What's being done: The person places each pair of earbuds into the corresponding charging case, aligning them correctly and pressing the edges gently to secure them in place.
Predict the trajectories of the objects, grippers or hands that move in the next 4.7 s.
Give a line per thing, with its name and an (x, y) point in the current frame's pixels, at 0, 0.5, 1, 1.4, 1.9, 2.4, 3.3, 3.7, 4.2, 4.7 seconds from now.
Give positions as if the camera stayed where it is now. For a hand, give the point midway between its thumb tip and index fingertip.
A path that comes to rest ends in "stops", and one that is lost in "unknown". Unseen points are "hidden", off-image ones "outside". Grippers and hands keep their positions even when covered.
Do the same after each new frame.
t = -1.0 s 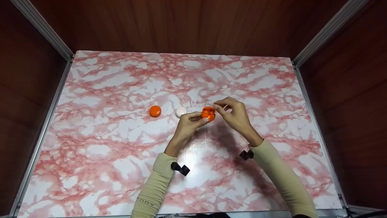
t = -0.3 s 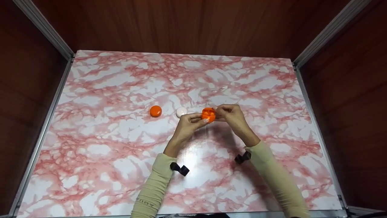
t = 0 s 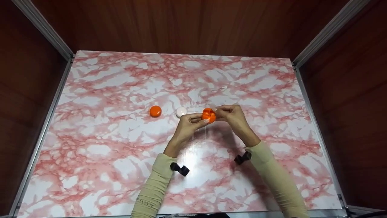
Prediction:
left hand: (211, 116) (212, 117) (213, 117) (211, 116) (210, 112) (209, 111) (207, 113) (208, 113) (208, 115) (205, 109)

